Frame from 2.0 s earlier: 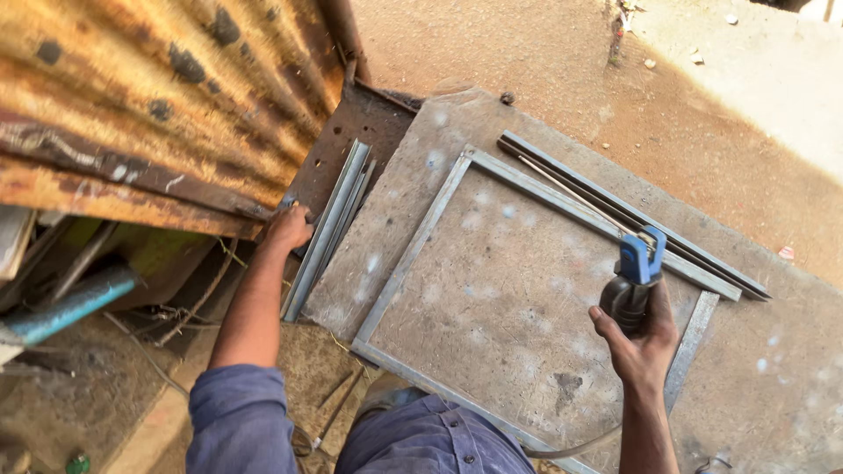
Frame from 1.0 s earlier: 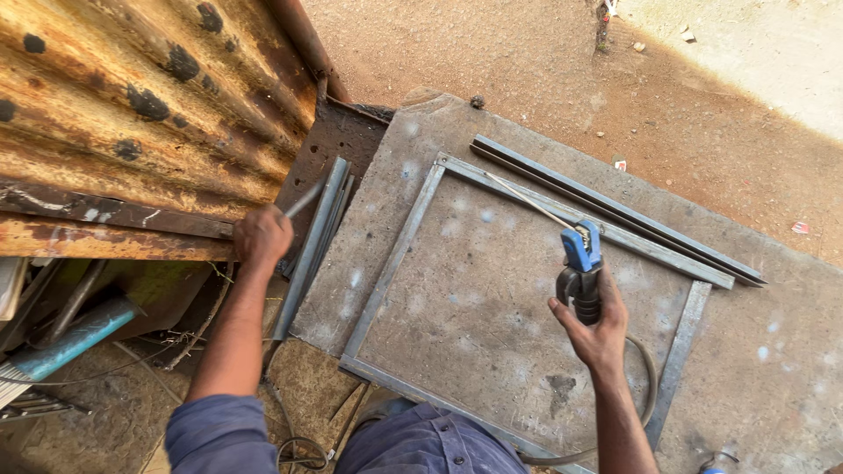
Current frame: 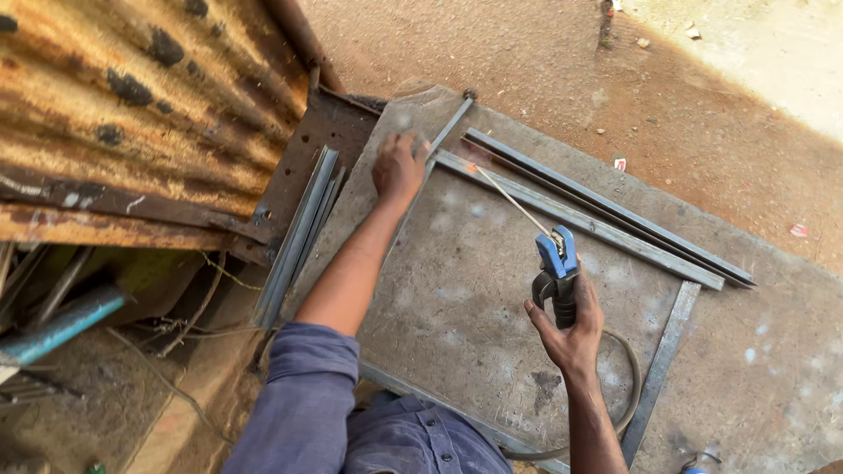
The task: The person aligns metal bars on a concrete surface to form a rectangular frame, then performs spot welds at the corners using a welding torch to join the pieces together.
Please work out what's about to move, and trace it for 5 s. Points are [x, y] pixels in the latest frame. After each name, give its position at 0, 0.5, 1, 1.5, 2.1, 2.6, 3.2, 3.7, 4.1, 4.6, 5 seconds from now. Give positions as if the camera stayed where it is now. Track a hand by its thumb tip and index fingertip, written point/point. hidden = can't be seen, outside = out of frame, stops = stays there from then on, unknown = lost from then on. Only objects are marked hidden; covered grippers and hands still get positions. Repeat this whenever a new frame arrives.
blue and black welding electrode holder: [558, 274] [559, 256] [514, 287] [466, 397] [441, 407] [432, 414] [430, 409] [421, 425] [418, 424] [413, 425] [411, 429]
short thin metal bar: [445, 130] [410, 121] stops
left hand: [425, 147]/[414, 137] [415, 375]/[423, 340] [408, 326]/[402, 334] [398, 336]/[388, 351] [397, 338]/[382, 359] [400, 336]/[386, 350] [403, 339]/[386, 352] [411, 332]/[396, 342] [402, 338]/[389, 351] [408, 342]/[410, 339] [419, 330]/[425, 318]
right hand: [529, 304]/[576, 257] [531, 295]/[564, 252] [501, 340]/[507, 283] [453, 436]/[457, 385] [435, 442]/[438, 387] [428, 451]/[432, 394] [427, 450]/[431, 390] [418, 458]/[420, 399] [415, 459]/[420, 398] [412, 462]/[413, 399] [409, 464]/[409, 403]

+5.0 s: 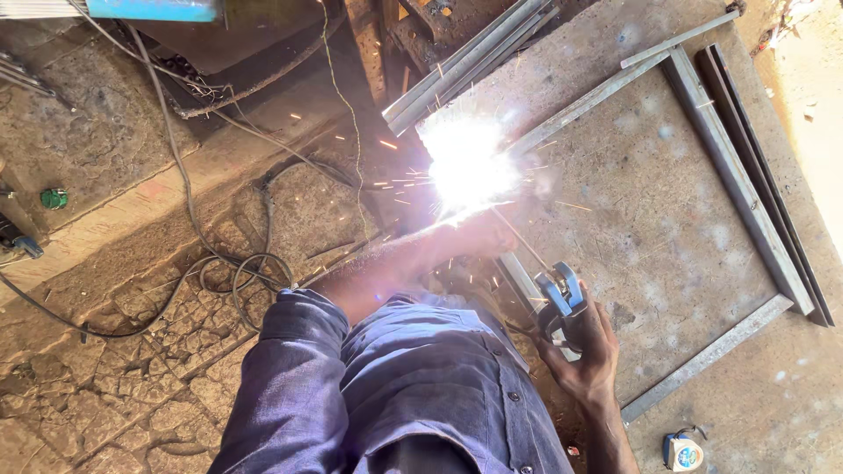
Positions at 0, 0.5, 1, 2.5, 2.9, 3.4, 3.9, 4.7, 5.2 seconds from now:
blue and black welding electrode holder: [562, 304] [564, 299] [585, 297] outside outside outside outside outside outside
grey angle iron bar: [709, 355] [709, 355] [709, 355] [709, 355] [709, 355] [685, 362] [692, 374] outside [745, 377]
left hand: [513, 240]/[521, 233] [509, 237]/[506, 237] [513, 235]/[509, 235] [519, 285]/[525, 268] [651, 361]/[633, 318] [678, 390]/[694, 348] [682, 399]/[700, 368] outside [745, 414]/[715, 382]
right hand: [537, 333]/[577, 280] [540, 331]/[582, 278] [551, 324]/[586, 280] outside outside outside outside outside outside

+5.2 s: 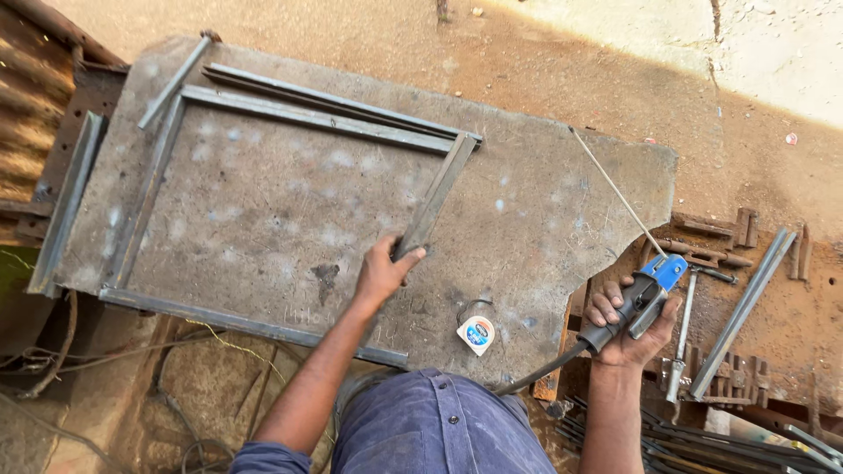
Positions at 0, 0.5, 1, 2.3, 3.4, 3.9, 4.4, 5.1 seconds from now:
blue and black welding electrode holder: [639, 298] [629, 291] [627, 287] [617, 266] [628, 273] [624, 282] stops
grey angle iron bar: [421, 224] [422, 246] [425, 244] [426, 244] [441, 165] [422, 217] [427, 247] [427, 202]
left hand: [424, 254]/[409, 246] [425, 261]/[411, 243] [431, 259]/[421, 249] [435, 250]/[419, 222] [407, 213]/[409, 175] [429, 243]/[419, 228] [430, 265]/[417, 252] [445, 222]/[433, 225]
right hand: [684, 307]/[629, 291] [670, 298]/[618, 285] [665, 295]/[613, 281] [610, 276]/[597, 252] [632, 284]/[609, 264] stops

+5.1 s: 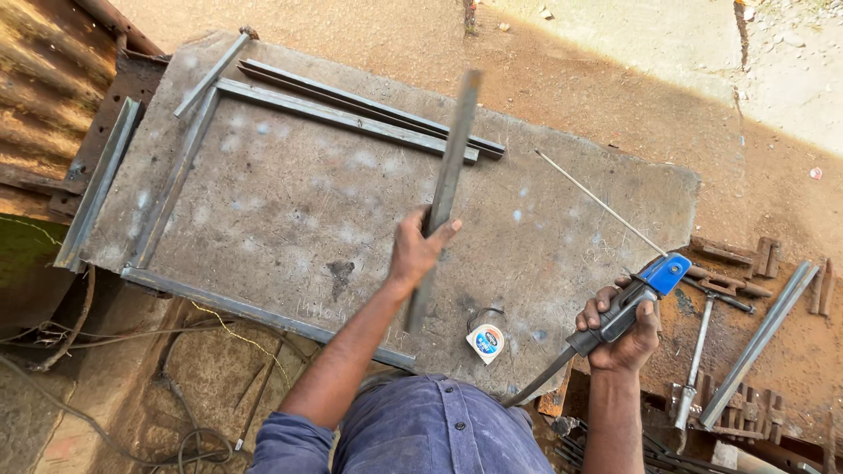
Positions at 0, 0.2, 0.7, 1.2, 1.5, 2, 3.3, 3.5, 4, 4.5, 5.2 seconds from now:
blue and black welding electrode holder: [636, 299] [640, 298] [644, 288] [640, 288] [636, 284] [622, 275] [555, 200] [534, 197] [528, 191] [592, 219] [553, 236]
grey angle iron bar: [443, 204] [436, 203] [424, 214] [430, 228] [437, 228] [439, 239] [430, 147] [436, 144] [436, 144] [402, 184] [384, 173]
left hand: [459, 225]/[447, 227] [433, 222]/[426, 211] [425, 230]/[422, 231] [428, 231]/[425, 215] [445, 230]/[426, 207] [445, 245]/[430, 217] [425, 167]/[416, 153] [429, 167]/[419, 153] [430, 169]/[419, 157] [408, 180]/[400, 173] [399, 172]/[392, 163]
right hand: [644, 304]/[620, 281] [651, 305]/[625, 284] [632, 288]/[633, 272] [632, 289]/[629, 271] [628, 292]/[623, 267] [602, 290]/[604, 259] [521, 207]/[549, 187] [502, 206]/[528, 187] [498, 207]/[520, 191] [554, 226]/[584, 201] [524, 254]/[544, 241]

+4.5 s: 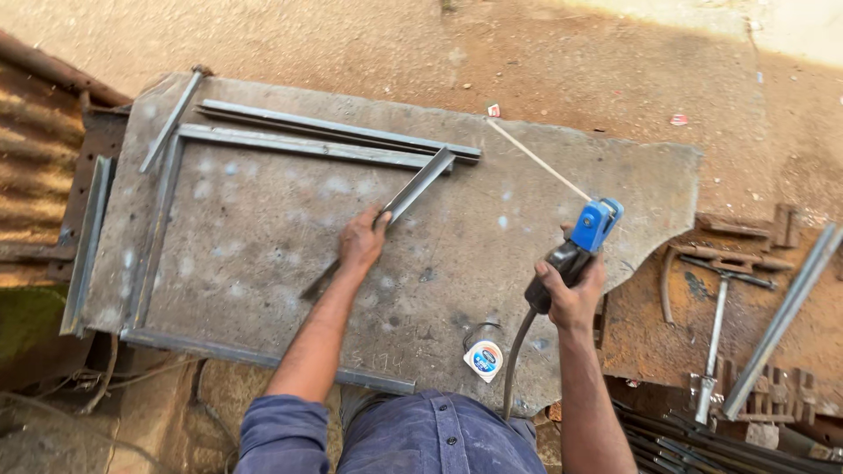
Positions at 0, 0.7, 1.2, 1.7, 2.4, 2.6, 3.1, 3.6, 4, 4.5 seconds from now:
blue and black welding electrode holder: [580, 250] [542, 266] [538, 267] [545, 264] [545, 265] [545, 265] [566, 265] [502, 279] [527, 270] [502, 286]
grey angle iron bar: [383, 219] [364, 208] [363, 208] [366, 208] [366, 207] [367, 207] [367, 207] [367, 206] [369, 209] [348, 215]
left hand: [389, 213]/[382, 204] [381, 203]/[372, 194] [380, 202]/[371, 196] [381, 203]/[371, 196] [381, 203]/[371, 195] [381, 203]/[371, 196] [382, 203]/[372, 195] [382, 201]/[373, 194] [386, 202]/[375, 196] [337, 187]/[322, 171]
right hand: [538, 263]/[569, 228] [512, 291]/[534, 270] [509, 291]/[530, 268] [513, 289]/[539, 267] [515, 287]/[539, 265] [514, 288]/[539, 265] [541, 275]/[552, 253] [480, 306]/[507, 266] [496, 295]/[519, 271] [469, 302]/[498, 271]

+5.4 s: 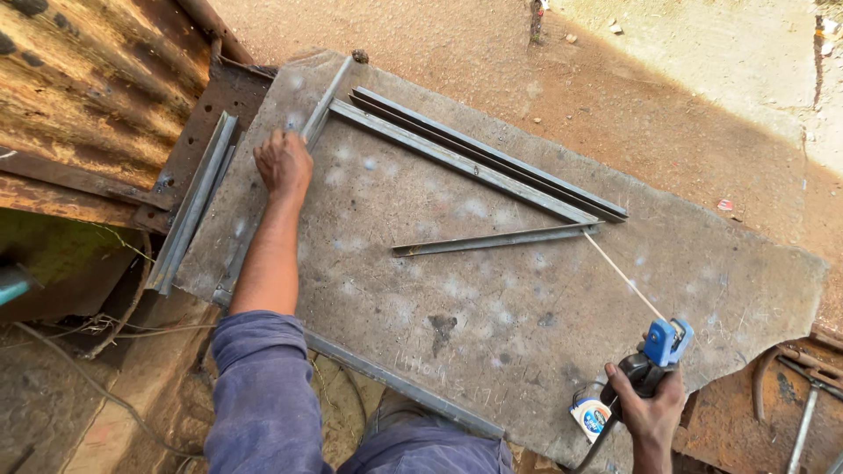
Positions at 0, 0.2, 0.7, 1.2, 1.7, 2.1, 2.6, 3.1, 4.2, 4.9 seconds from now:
blue and black welding electrode holder: [652, 361] [647, 359] [646, 358] [660, 370] [689, 382] [712, 392] [698, 389] [733, 415] [677, 355] [591, 275]
left hand: [302, 144]/[297, 146] [303, 140]/[298, 140] [301, 136]/[292, 134] [295, 182]/[276, 193] [298, 180]/[277, 189] [298, 182]/[279, 194] [300, 177]/[278, 186] [280, 171]/[261, 174] [302, 154]/[283, 133] [306, 132]/[303, 119]
right hand: [613, 369]/[644, 352] [608, 370]/[638, 353] [608, 368]/[636, 353] [620, 376]/[654, 360] [644, 381]/[686, 357] [666, 390]/[704, 368] [656, 391]/[691, 369] [679, 416]/[716, 393] [640, 357]/[663, 328] [557, 288]/[583, 269]

